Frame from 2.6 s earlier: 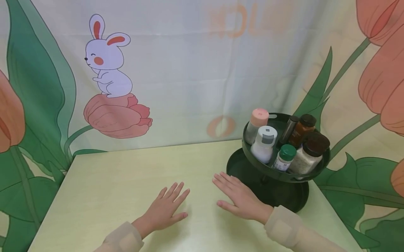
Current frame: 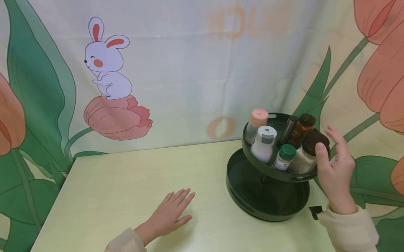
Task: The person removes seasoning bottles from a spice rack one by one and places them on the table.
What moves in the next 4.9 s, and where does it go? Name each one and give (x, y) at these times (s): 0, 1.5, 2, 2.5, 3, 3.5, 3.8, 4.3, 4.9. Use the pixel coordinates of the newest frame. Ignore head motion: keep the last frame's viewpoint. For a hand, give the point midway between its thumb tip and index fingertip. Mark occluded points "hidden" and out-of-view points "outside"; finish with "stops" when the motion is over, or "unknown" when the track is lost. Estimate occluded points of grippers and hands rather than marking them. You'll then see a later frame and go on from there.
left hand: (190, 195) (190, 194) (192, 194) (192, 192) (194, 191) (200, 187) (204, 185) (209, 182) (214, 176)
right hand: (305, 134) (316, 143) (312, 146) (312, 149) stops

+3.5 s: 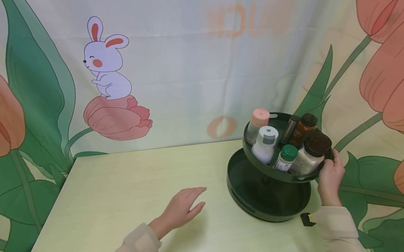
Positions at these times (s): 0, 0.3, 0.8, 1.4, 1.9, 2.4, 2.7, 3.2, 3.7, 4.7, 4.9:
left hand: (201, 188) (204, 186) (210, 182) (215, 177) (218, 170) (227, 162) (232, 158) (238, 151) (245, 148) (254, 144) (255, 144)

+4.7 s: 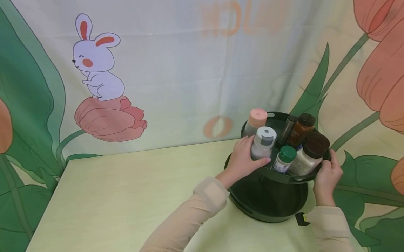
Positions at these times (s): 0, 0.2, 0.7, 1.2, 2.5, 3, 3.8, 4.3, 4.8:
white-capped salt shaker with grey button: (263, 143) (263, 144) (263, 144) (263, 143) (247, 136) (237, 150) (218, 165) (206, 171) (191, 178)
left hand: (252, 145) (253, 145) (254, 145) (254, 144) (242, 135) (233, 146) (216, 160) (205, 164) (191, 170)

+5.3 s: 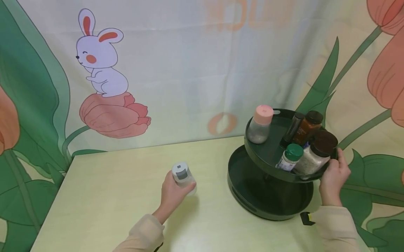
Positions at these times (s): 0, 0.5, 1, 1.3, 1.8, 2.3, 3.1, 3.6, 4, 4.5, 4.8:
white-capped salt shaker with grey button: (184, 178) (176, 184) (168, 184) (165, 184) (159, 183) (151, 182) (148, 187) stops
left hand: (185, 171) (177, 176) (170, 177) (167, 177) (161, 176) (154, 176) (151, 180) (150, 181) (150, 181) (148, 176) (147, 171)

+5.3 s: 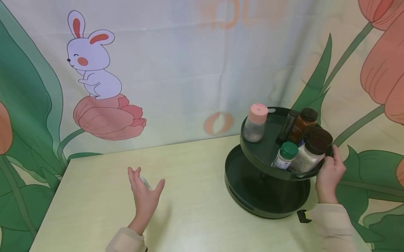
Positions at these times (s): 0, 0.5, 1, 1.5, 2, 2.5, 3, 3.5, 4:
left hand: (154, 168) (168, 168) (185, 164) (194, 158) (199, 149) (205, 141) (212, 136) (221, 133) (228, 131)

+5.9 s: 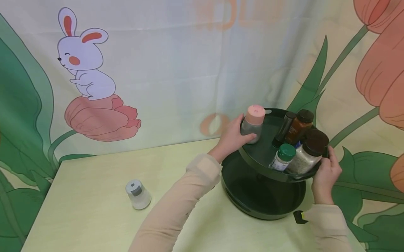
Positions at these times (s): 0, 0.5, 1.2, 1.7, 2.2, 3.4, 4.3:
pink-capped seasoning bottle: (252, 124) (253, 124) (255, 130) (256, 134) (255, 135) (252, 122) (238, 129)
left hand: (240, 124) (243, 124) (246, 129) (247, 134) (247, 133) (243, 121) (231, 124)

